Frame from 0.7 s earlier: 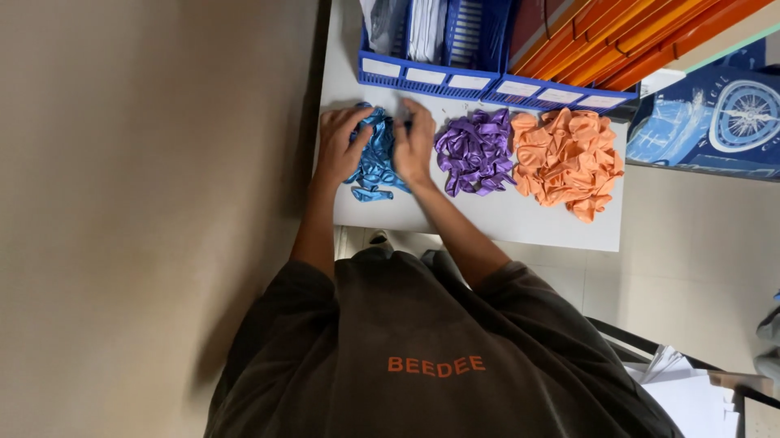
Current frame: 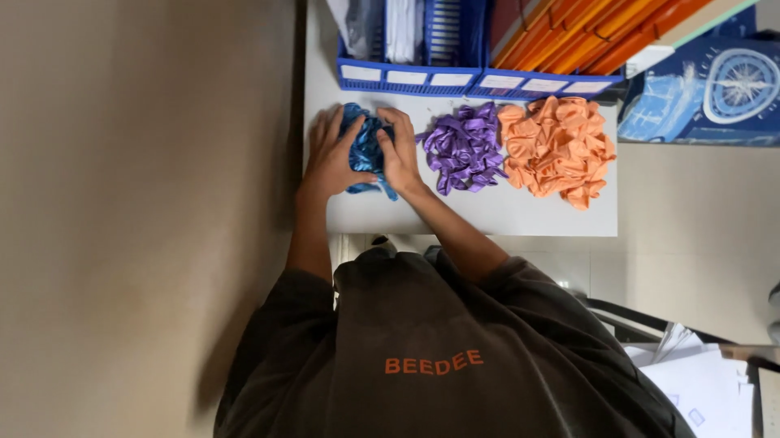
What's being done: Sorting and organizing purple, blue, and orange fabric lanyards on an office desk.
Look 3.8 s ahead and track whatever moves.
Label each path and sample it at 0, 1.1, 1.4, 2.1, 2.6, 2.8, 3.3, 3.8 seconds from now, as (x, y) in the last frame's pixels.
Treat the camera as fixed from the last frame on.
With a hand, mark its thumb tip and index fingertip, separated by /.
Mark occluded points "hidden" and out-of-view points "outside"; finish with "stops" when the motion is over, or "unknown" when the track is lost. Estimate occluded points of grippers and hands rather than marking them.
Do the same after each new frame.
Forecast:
pile of blue balloons: (368, 148) (387, 155) (387, 155) (387, 155) (387, 155) (387, 155) (387, 155) hidden
pile of purple balloons: (464, 148) (454, 161) (458, 161) (453, 154) (464, 155) (463, 159) (416, 210) (416, 210)
left hand: (373, 181)/(361, 117) (450, 195)/(456, 133) (465, 183)/(468, 137) (448, 154)/(454, 129) (460, 156)/(468, 133) (489, 188)/(499, 166) (576, 327)/(589, 316) outside
right hand: (380, 131)/(380, 110) (472, 136)/(475, 117) (474, 141)/(478, 117) (452, 150)/(458, 126) (496, 159)/(509, 137) (513, 195)/(523, 176) (609, 358)/(622, 342) outside

